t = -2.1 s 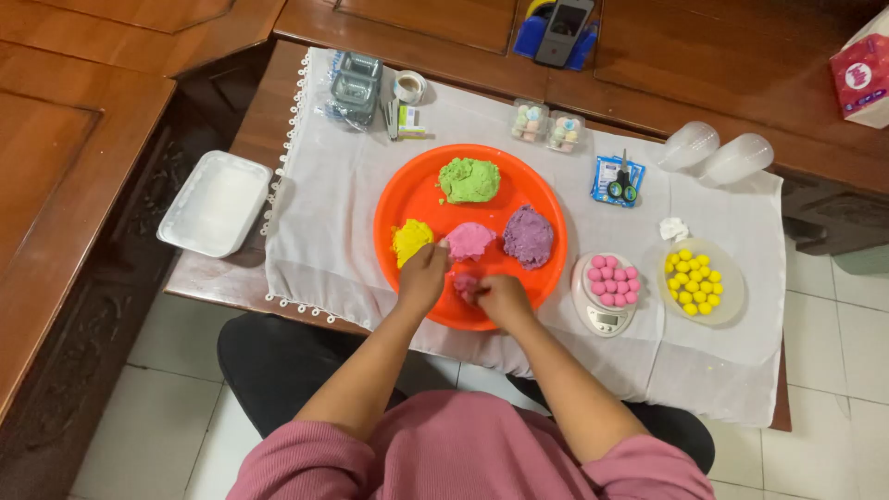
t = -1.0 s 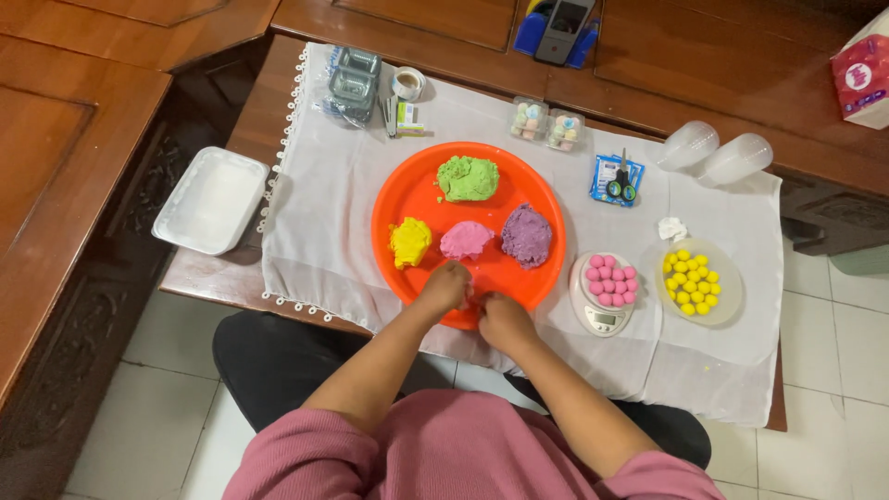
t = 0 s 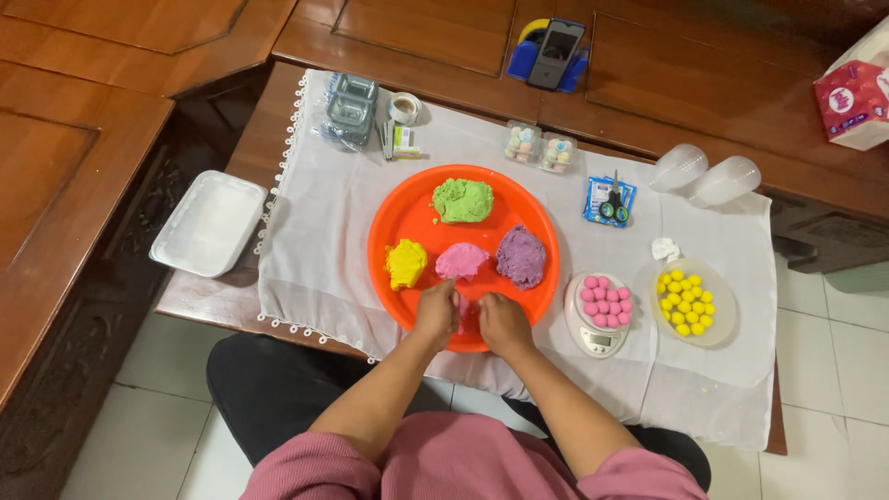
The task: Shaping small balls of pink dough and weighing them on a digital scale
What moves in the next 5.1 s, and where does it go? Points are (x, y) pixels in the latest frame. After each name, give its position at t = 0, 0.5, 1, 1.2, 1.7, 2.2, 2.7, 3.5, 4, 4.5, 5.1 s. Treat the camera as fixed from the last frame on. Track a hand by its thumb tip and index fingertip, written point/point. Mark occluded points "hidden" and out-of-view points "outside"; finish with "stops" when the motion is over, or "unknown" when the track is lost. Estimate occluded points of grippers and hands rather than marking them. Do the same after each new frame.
left hand: (451, 279)/(457, 301) (450, 276)/(458, 298) (465, 282)/(469, 284) (445, 279)/(452, 289) (450, 275)/(455, 297) (471, 296)/(475, 277) (463, 292)/(465, 285) (468, 303)/(476, 276) (464, 288)/(469, 280) (474, 276)/(482, 296) (469, 285)/(474, 307)

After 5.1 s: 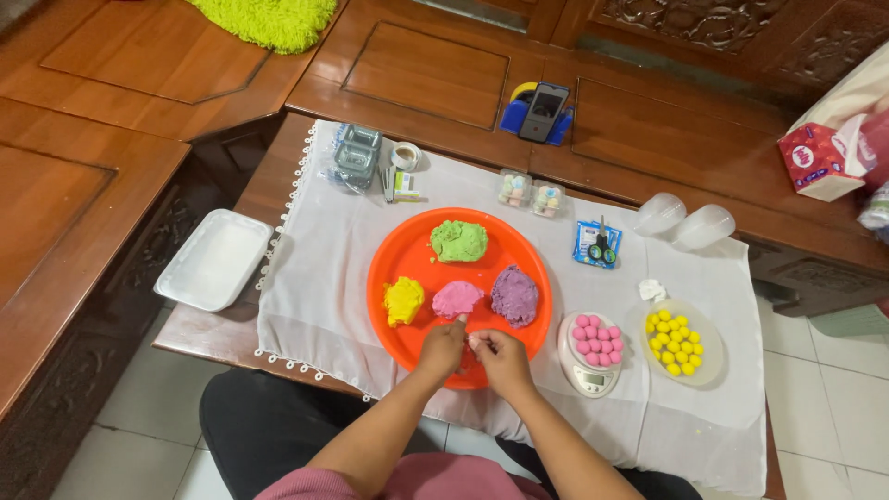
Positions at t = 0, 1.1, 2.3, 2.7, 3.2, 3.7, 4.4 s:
small pink dough ball: hidden (467, 321) (472, 326) (477, 320) (492, 314) stops
left hand: (462, 322)/(467, 344) (468, 304)/(475, 305) (472, 309)/(468, 302) (467, 292)/(485, 317) (486, 304)/(487, 311) (487, 305)/(489, 316) (492, 306)/(494, 311)
right hand: (473, 345)/(470, 339) (470, 347)/(482, 349) (483, 332)/(485, 344) (477, 335)/(483, 304) (486, 326)/(492, 302) (487, 314)/(487, 300) (493, 313)/(493, 301)

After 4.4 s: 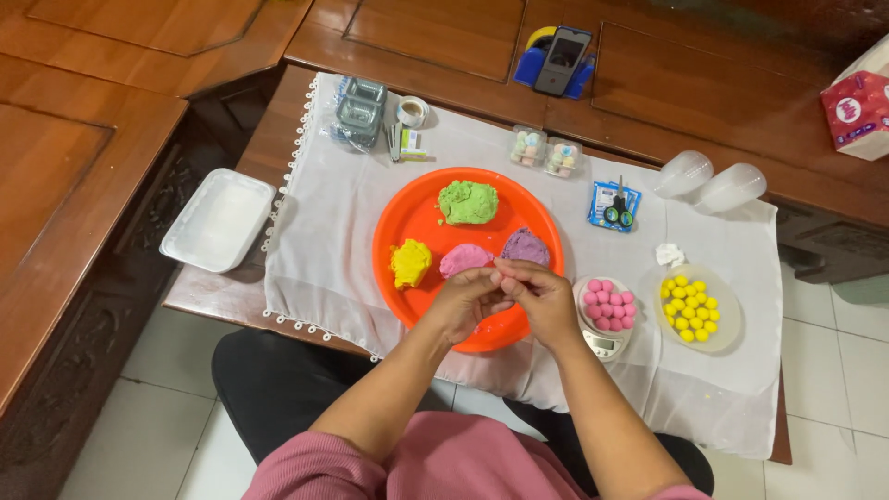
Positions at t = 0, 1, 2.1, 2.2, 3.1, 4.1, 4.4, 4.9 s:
left hand: (500, 272)/(503, 277) (493, 257)/(499, 276) (503, 263)/(504, 271) (504, 260)/(506, 270) (498, 260)/(502, 270) (500, 270)/(505, 279) (491, 254)/(505, 270) (494, 263)/(504, 281)

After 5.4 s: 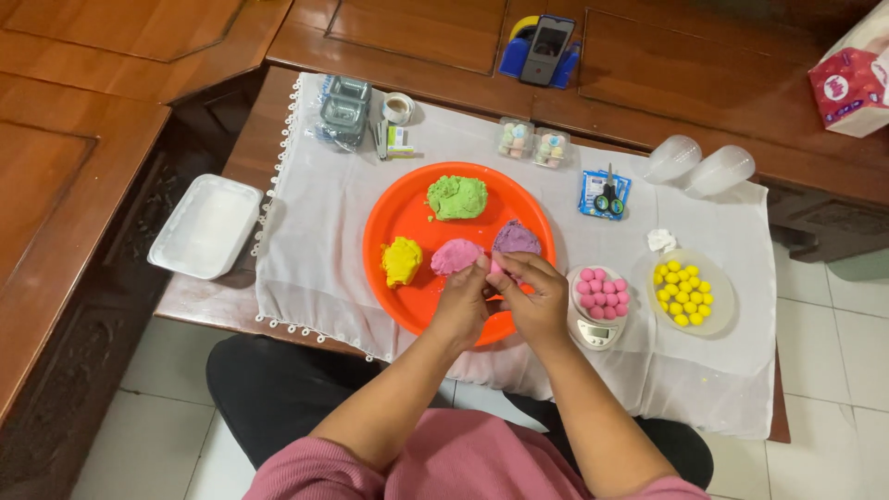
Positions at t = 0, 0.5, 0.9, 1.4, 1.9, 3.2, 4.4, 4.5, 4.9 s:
small pink dough ball: (496, 268) (505, 271) (620, 266) (615, 273) hidden (611, 283) stops
small pink dough piece: hidden hidden hidden (456, 301) (456, 301) (467, 318) (462, 320) stops
left hand: (483, 256)/(502, 272) (495, 249)/(505, 268) (462, 271)/(472, 284) (439, 279)/(448, 292) (444, 293)/(438, 296) (459, 293)/(456, 308) (450, 281)/(453, 308) (457, 286)/(462, 308) (448, 283)/(450, 306)
right hand: (491, 274)/(496, 254) (502, 273)/(503, 260) (616, 272)/(620, 260) (621, 271)/(612, 266) (571, 276)/(567, 262) (482, 309)/(477, 295) (471, 300)/(486, 318) (473, 297)/(486, 312) (479, 310)/(482, 308)

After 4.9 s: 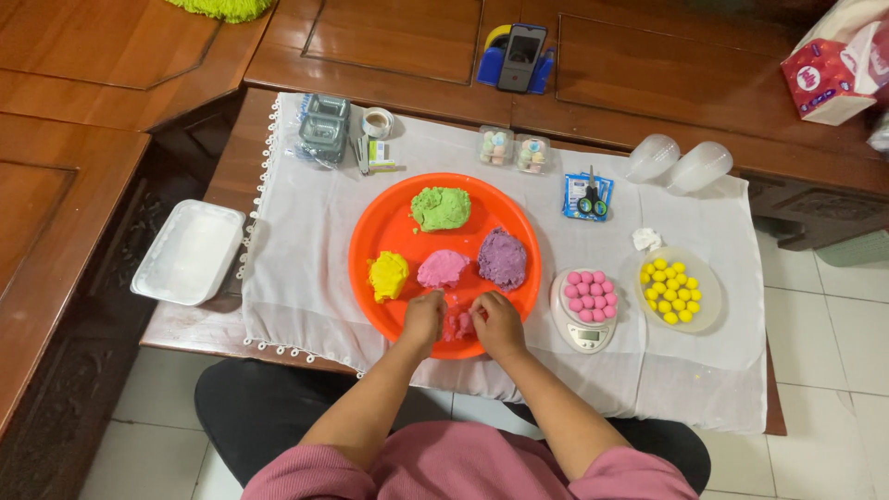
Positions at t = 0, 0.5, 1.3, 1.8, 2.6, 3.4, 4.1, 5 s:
left hand: (440, 290)/(444, 312) (433, 285)/(440, 304) (444, 290)/(442, 295) (437, 284)/(442, 307) (437, 286)/(443, 295) (453, 299)/(459, 302) (454, 303)/(455, 294) (454, 302)/(457, 285)
right hand: (473, 314)/(475, 312) (470, 306)/(473, 289) (472, 308)/(473, 294) (471, 309)/(471, 295) (472, 309)/(472, 296) (473, 309)/(473, 296) (472, 309)/(473, 295) (483, 302)/(483, 290)

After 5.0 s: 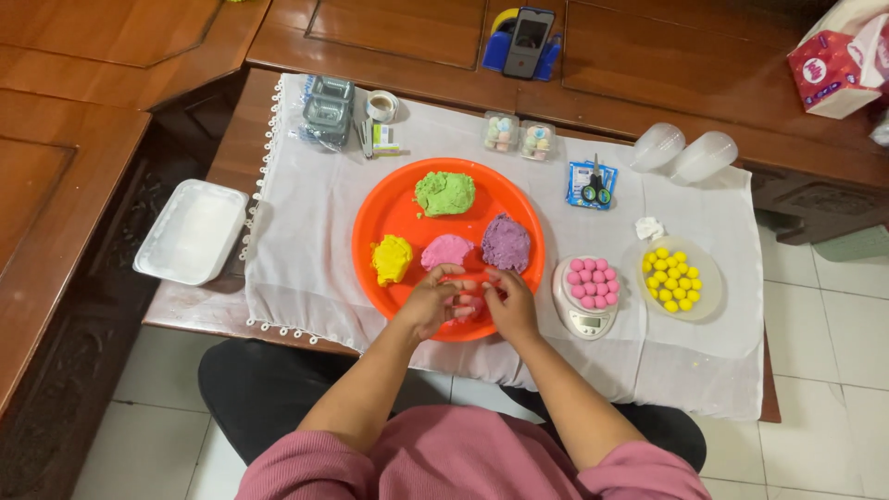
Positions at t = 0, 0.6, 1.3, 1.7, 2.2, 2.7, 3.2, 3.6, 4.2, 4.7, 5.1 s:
small pink dough piece: (457, 300) (457, 291) hidden hidden hidden hidden (424, 283) (426, 285) (430, 287) (442, 298) hidden
left hand: (457, 286)/(460, 269) (456, 255)/(459, 287) (459, 260)/(471, 285) (428, 269)/(436, 291) (399, 258)/(410, 281) (402, 260)/(412, 284) (419, 271)/(428, 282) (419, 273)/(423, 252) (423, 263)/(441, 274) (444, 283)/(452, 283) (435, 266)/(445, 273)
right hand: (485, 287)/(486, 275) (483, 283)/(481, 269) (466, 290)/(461, 283) (471, 302)/(465, 297) (450, 307)/(443, 297) (415, 313)/(416, 263) (428, 297)/(422, 289) (439, 303)/(433, 304) (462, 305)/(472, 311) (463, 312)/(469, 314) (463, 314)/(465, 309)

